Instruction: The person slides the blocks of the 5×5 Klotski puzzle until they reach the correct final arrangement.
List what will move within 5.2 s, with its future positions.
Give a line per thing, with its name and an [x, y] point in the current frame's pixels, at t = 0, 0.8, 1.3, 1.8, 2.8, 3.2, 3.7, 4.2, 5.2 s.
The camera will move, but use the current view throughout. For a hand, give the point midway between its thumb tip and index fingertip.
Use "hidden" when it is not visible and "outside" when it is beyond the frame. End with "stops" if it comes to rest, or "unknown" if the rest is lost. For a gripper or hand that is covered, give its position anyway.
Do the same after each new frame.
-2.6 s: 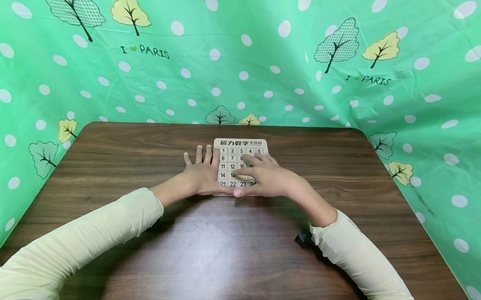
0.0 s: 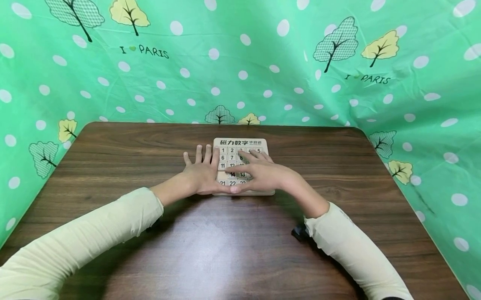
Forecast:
right hand: [236, 181] [233, 188] [243, 181] [233, 180] [245, 178] [242, 178] unknown

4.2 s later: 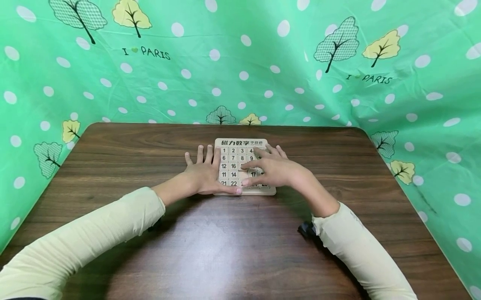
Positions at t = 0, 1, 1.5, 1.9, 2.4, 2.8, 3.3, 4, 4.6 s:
wooden number tile 14: [234, 174] [243, 175] [243, 175] [243, 175] [243, 175] [243, 175] [243, 175] [243, 167] [243, 166]
right hand: [250, 176] [251, 185] [243, 178] [242, 185] [248, 178] [246, 176] [246, 179] [251, 177] [263, 183]

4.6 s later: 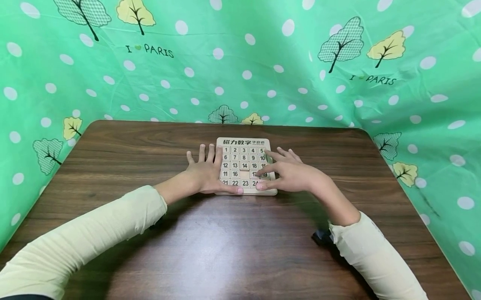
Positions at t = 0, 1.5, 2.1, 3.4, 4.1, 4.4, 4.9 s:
wooden number tile 17: [255, 174] [245, 174] stops
right hand: [265, 182] [261, 176] [262, 185] [256, 177] [253, 176] [241, 177] [243, 178]

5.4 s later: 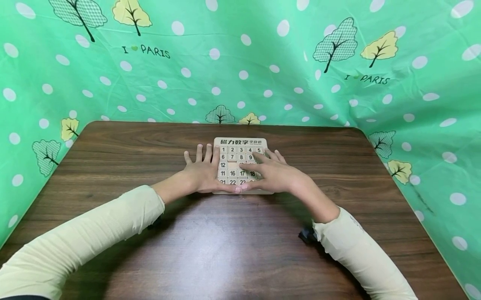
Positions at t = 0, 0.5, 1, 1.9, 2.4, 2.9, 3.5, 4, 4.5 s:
right hand: [247, 177] [245, 177] [235, 176] [231, 177] unknown

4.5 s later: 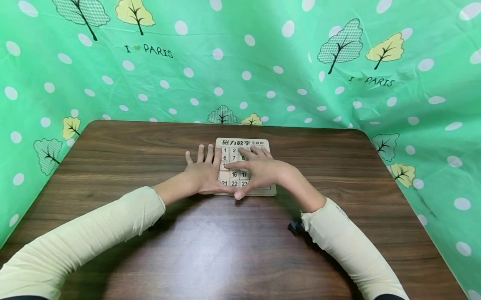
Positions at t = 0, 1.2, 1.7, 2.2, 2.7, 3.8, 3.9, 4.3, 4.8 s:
wooden number tile 16: [234, 174] [234, 175] [231, 174] [225, 174] stops
wooden number tile 17: [244, 175] hidden hidden hidden [243, 175] hidden hidden [234, 175] [234, 175]
right hand: [237, 181] [248, 191] [243, 190] [238, 190] [248, 190] unknown

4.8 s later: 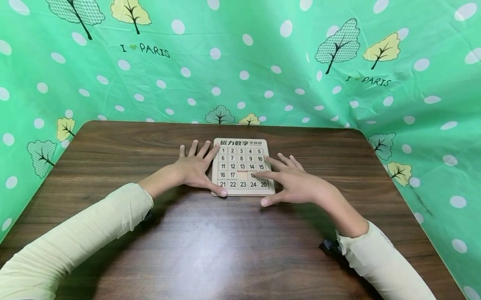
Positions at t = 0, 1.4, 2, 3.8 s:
wooden number tile 18: [253, 175] [242, 175] stops

